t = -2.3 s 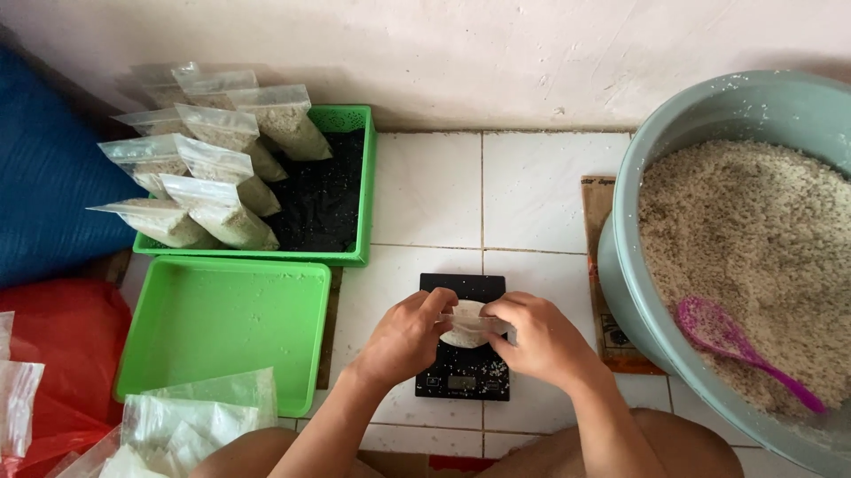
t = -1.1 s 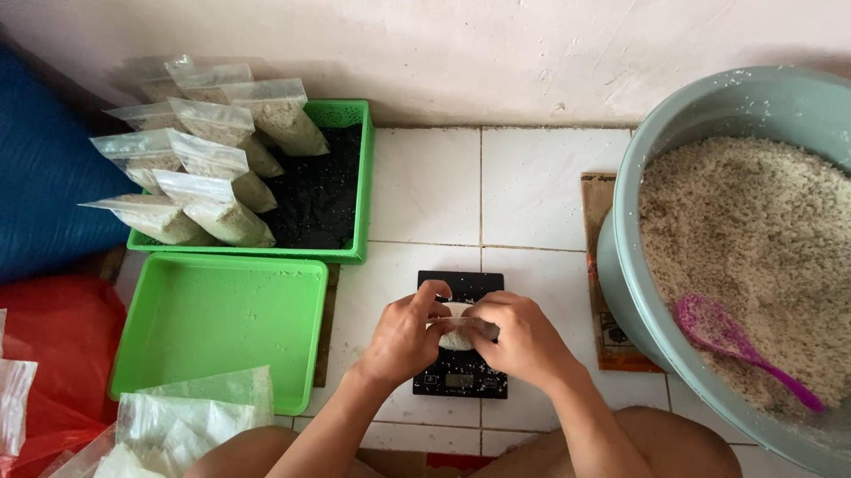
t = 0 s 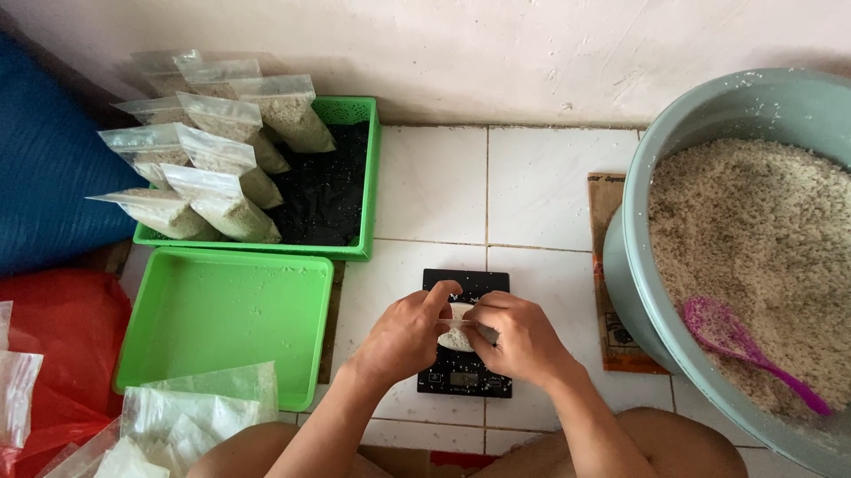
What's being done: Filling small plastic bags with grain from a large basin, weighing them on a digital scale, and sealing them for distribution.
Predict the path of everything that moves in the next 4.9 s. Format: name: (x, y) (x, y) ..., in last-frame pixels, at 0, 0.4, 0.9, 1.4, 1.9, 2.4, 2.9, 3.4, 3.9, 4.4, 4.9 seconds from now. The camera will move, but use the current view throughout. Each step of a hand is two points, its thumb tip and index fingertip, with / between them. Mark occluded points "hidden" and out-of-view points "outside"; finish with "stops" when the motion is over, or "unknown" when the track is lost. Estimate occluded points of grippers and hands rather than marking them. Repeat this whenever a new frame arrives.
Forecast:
left hand: (444, 328)/(457, 291) (452, 328)/(459, 293) (447, 331)/(457, 292) (452, 329)/(463, 294) (451, 330)/(457, 297) (451, 329)/(453, 301) (451, 330)/(453, 304) (456, 325)/(461, 303) (462, 326)/(466, 306) (459, 326)/(457, 308) (463, 329)/(465, 306)
right hand: (466, 330)/(471, 330) (468, 330)/(473, 330) (473, 333)/(477, 331) (466, 332)/(473, 332) (467, 329)/(474, 329) (470, 331)/(474, 332) (480, 334)/(471, 315) (478, 337)/(467, 317) (478, 334)/(471, 312) (489, 335)/(483, 313) (478, 332)/(484, 318)

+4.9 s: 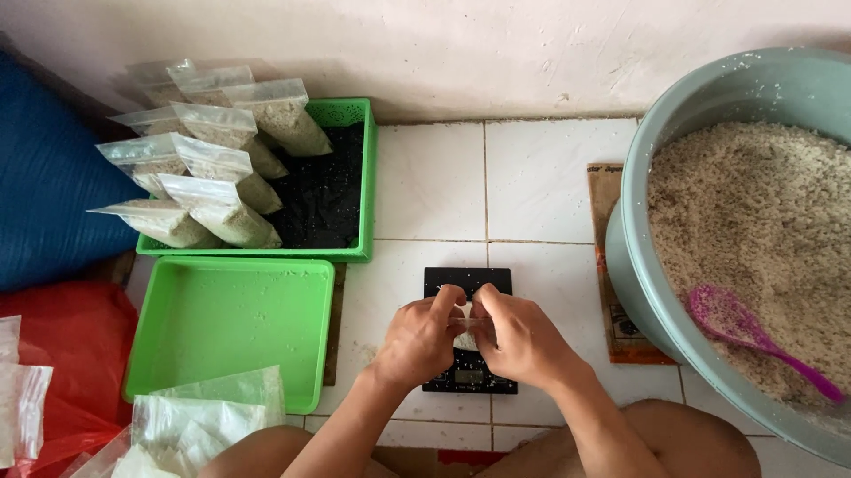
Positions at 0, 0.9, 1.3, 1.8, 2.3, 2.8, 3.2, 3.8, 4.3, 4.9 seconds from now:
left hand: (460, 328)/(460, 305) (463, 323)/(464, 308) (461, 324)/(457, 308) (463, 326)/(463, 311) (460, 324)/(461, 308) (462, 319)/(468, 296) (455, 324)/(460, 301) (458, 316)/(460, 306) (454, 317)/(462, 307) (446, 316)/(460, 306)
right hand: (475, 330)/(480, 317) (482, 331)/(483, 320) (479, 323)/(480, 317) (474, 327)/(477, 320) (484, 328)/(485, 315) (472, 326)/(478, 312) (490, 326)/(486, 304) (498, 321)/(492, 304) (492, 324)/(482, 306) (477, 322)/(474, 319)

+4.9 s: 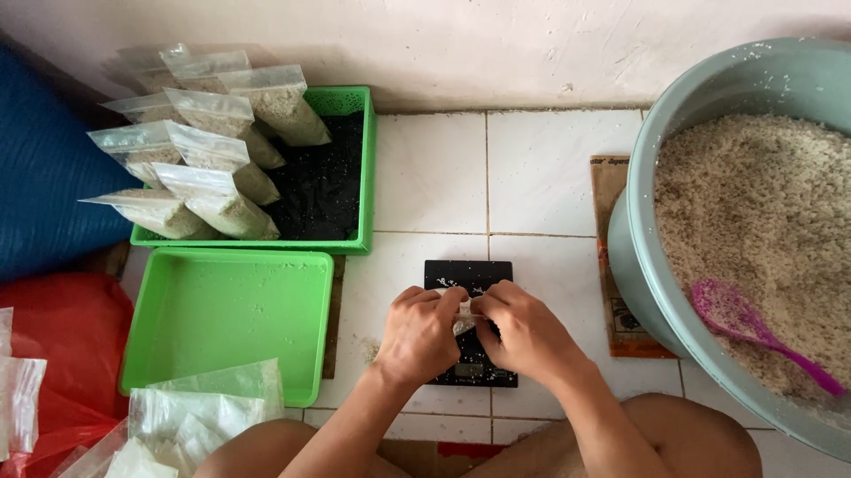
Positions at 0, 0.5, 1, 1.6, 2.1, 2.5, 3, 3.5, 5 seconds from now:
small clear zip bag of grain: (463, 316) (465, 318) (469, 314) (471, 313) (466, 314) (511, 346) (761, 315) (752, 290) (757, 296)
left hand: (448, 312)/(463, 302) (457, 313)/(470, 299) (455, 314)/(468, 282) (459, 309)/(469, 280) (460, 314)/(463, 272) (516, 390)/(408, 302) (649, 362)/(676, 257) (665, 291)/(775, 216) (648, 285)/(766, 226)
right hand: (479, 318)/(476, 315) (472, 320)/(480, 324) (486, 318)/(482, 315) (499, 318)/(488, 290) (487, 316)/(485, 312) (548, 340)/(542, 341) outside (775, 365)/(838, 280) (818, 343)/outside

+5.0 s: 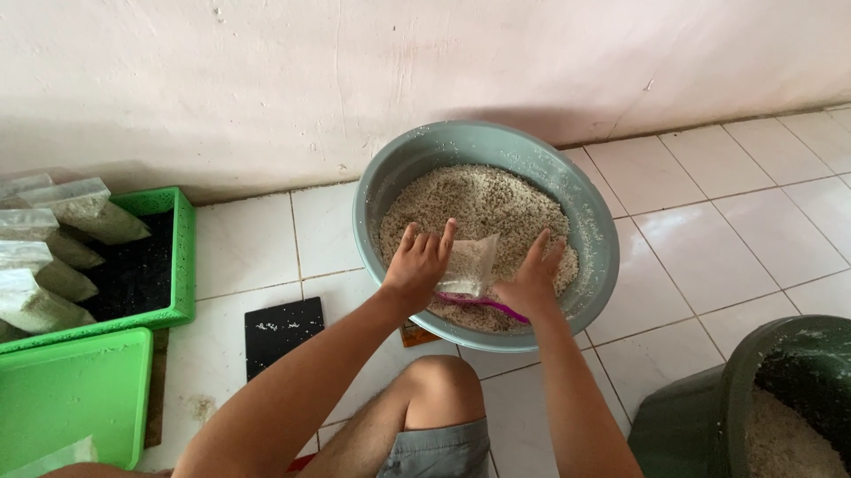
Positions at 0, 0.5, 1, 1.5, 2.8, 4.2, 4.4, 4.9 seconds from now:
small clear zip bag of grain: (467, 267) (469, 272) (466, 266) (436, 260) (535, 274) (502, 262) (491, 271) (481, 268)
left hand: (416, 279)/(450, 221) (417, 281)/(455, 227) (411, 290)/(436, 220) (425, 322)/(382, 234) (530, 264)/(510, 217) (475, 212)/(472, 237) (483, 260)/(469, 273) (475, 255)/(474, 265)
right hand: (501, 286)/(548, 230) (496, 292)/(538, 231) (498, 280)/(502, 275) (477, 237)/(474, 229) (567, 258)/(541, 255) (494, 305)/(532, 245) (491, 313)/(514, 245) (479, 276)/(516, 221)

